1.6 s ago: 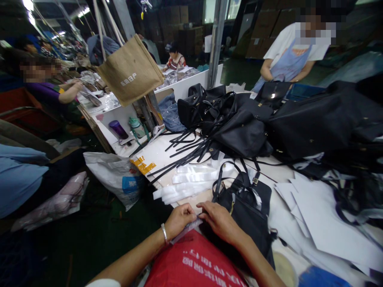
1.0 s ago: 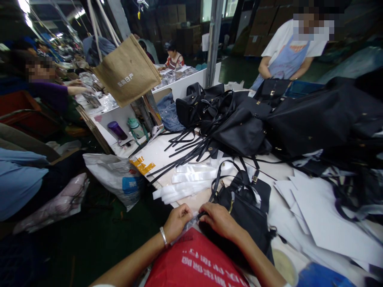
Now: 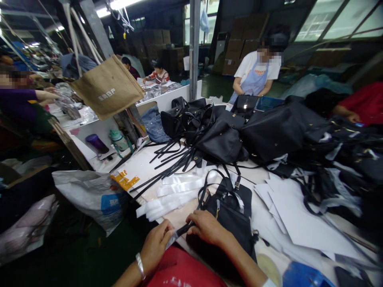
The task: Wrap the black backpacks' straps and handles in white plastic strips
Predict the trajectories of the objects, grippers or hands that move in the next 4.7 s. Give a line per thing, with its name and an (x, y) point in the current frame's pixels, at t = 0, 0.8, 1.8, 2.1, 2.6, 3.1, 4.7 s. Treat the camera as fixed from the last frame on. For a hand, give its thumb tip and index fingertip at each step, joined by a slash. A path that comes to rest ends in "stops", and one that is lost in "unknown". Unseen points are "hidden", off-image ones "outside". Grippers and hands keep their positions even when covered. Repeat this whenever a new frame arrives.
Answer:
black backpack with gold zipper: (230, 223) (225, 219) (225, 219) (226, 220) (224, 224) (222, 222) (232, 215)
translucent plastic strap sleeve: (171, 239) (163, 230) (170, 229) (174, 226) (178, 218) (181, 213) (204, 198)
left hand: (173, 229)/(172, 237) (166, 223)/(166, 230) (171, 225)/(169, 228) (174, 220)/(172, 226) (177, 212)/(177, 218) (182, 207)/(181, 211) (207, 191)/(206, 195)
right hand: (190, 231)/(188, 223) (183, 223)/(185, 218) (184, 228)/(184, 221) (181, 227)/(182, 222) (186, 219)/(186, 217) (196, 204)/(194, 206) (213, 193)/(213, 194)

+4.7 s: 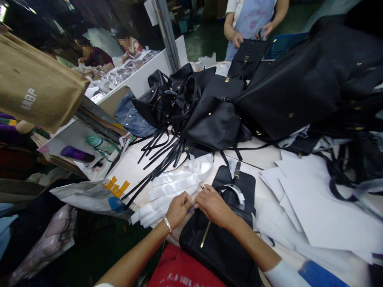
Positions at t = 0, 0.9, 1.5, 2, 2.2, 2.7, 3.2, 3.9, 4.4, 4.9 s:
black backpack with gold zipper: (221, 235) (228, 231) (229, 230) (229, 229) (230, 228) stops
translucent plastic strap sleeve: (189, 210) (196, 208) (200, 204) (201, 204) (199, 213) (197, 214) (195, 216) (196, 215) (199, 214) (200, 214)
left hand: (192, 201)/(190, 205) (199, 195)/(199, 200) (204, 195)/(202, 199) (208, 192)/(207, 196) (211, 192)/(211, 196) (218, 191)/(218, 193) (222, 188)/(222, 191) (224, 189)/(224, 192) (229, 191)/(232, 192) (230, 192)/(233, 192)
right hand: (198, 206)/(199, 206) (213, 191)/(209, 187) (213, 193)/(206, 196) (218, 191)/(215, 194) (222, 190)/(217, 191) (226, 191)/(221, 192) (233, 196)/(224, 187) (239, 194)/(235, 194) (239, 195)/(235, 187) (240, 195)/(234, 185)

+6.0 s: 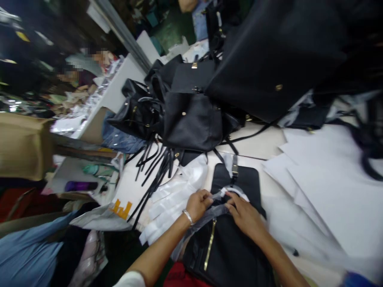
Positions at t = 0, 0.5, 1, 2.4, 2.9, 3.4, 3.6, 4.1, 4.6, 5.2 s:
black backpack with gold zipper: (228, 243) (215, 219) (220, 221) (231, 248) (227, 248) (226, 254) (206, 280) (208, 277) (233, 253) (226, 269)
translucent plastic strap sleeve: (203, 219) (215, 212) (227, 207) (197, 212) (208, 213) (197, 220) (175, 210) (206, 188) (235, 164) (226, 173)
left hand: (213, 201)/(216, 200) (219, 199)/(216, 198) (219, 201)/(219, 203) (229, 201)/(230, 202) (192, 216)/(194, 208) (179, 255)/(178, 257) (163, 243)/(164, 250) (193, 198)/(196, 201) unknown

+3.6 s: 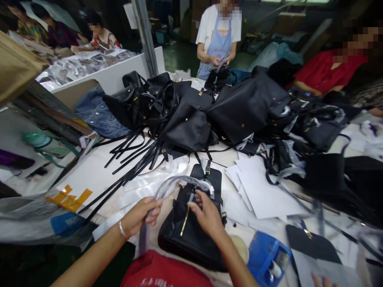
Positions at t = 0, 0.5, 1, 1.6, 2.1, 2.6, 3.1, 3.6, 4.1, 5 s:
black backpack with gold zipper: (195, 223) (194, 225) (202, 224) (197, 233) (200, 234) (199, 235) (195, 244) (174, 256) (171, 247) (173, 251)
translucent plastic strap sleeve: (163, 190) (193, 174) (209, 165) (201, 171) stops
small white wrapping sheet: hidden hidden hidden hidden hidden hidden (231, 223) (181, 210) (169, 211) (172, 220)
left hand: (164, 202)/(162, 209) (187, 175)/(186, 180) unknown
right hand: (191, 205)/(194, 191) (198, 196)/(197, 197) (212, 179)/(219, 173) (221, 225)/(220, 216) (241, 216)/(239, 215) (235, 224)/(236, 221) (240, 223)/(239, 221) (182, 220)/(183, 205) (171, 222)/(174, 205) (178, 207)/(180, 203)

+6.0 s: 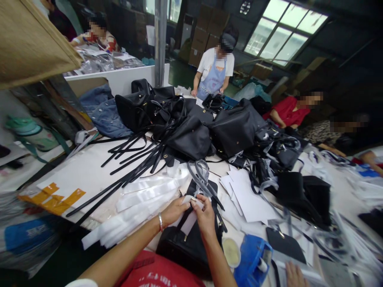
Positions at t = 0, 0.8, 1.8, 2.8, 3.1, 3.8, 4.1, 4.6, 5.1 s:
small white wrapping sheet: (190, 217) (191, 217) (190, 216) (190, 216) (189, 214) (192, 215) (192, 213) (200, 211) (203, 214)
left hand: (192, 205)/(198, 201) (196, 209)/(198, 204) (194, 208)/(197, 204) (194, 209)/(194, 208) (194, 207)/(196, 206) (198, 209)/(196, 210) (198, 208)/(195, 210) (199, 212)/(199, 214) (196, 221)/(204, 212)
right hand: (195, 202)/(197, 196) (196, 202)/(198, 197) (202, 202)/(199, 197) (197, 205)/(195, 202) (199, 206)/(196, 204) (202, 207)/(200, 208) (201, 207)/(200, 206) (203, 209)/(201, 213) (209, 214)/(205, 215)

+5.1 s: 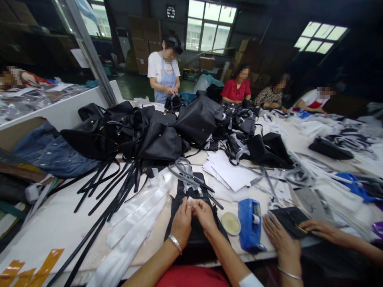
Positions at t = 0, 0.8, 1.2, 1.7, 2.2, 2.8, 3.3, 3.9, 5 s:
black backpack with gold zipper: (194, 229) (199, 225) (201, 224) (201, 225) (198, 225) (192, 228) (191, 223) (190, 228) (191, 230)
small white wrapping sheet: (191, 204) (197, 211) (192, 213) (192, 214) (188, 212) (184, 212) (178, 212) (183, 204) (175, 211)
left hand: (188, 214)/(192, 202) (203, 210)/(199, 210) (199, 208)/(195, 208) (198, 210)/(195, 209) (193, 206)/(191, 208) (188, 203)/(188, 206) (182, 201)/(183, 203) (186, 204)/(184, 202) (177, 213)/(181, 215)
right hand: (194, 202)/(192, 205) (204, 210)/(203, 209) (302, 228)/(281, 214) (308, 235)/(279, 215) unknown

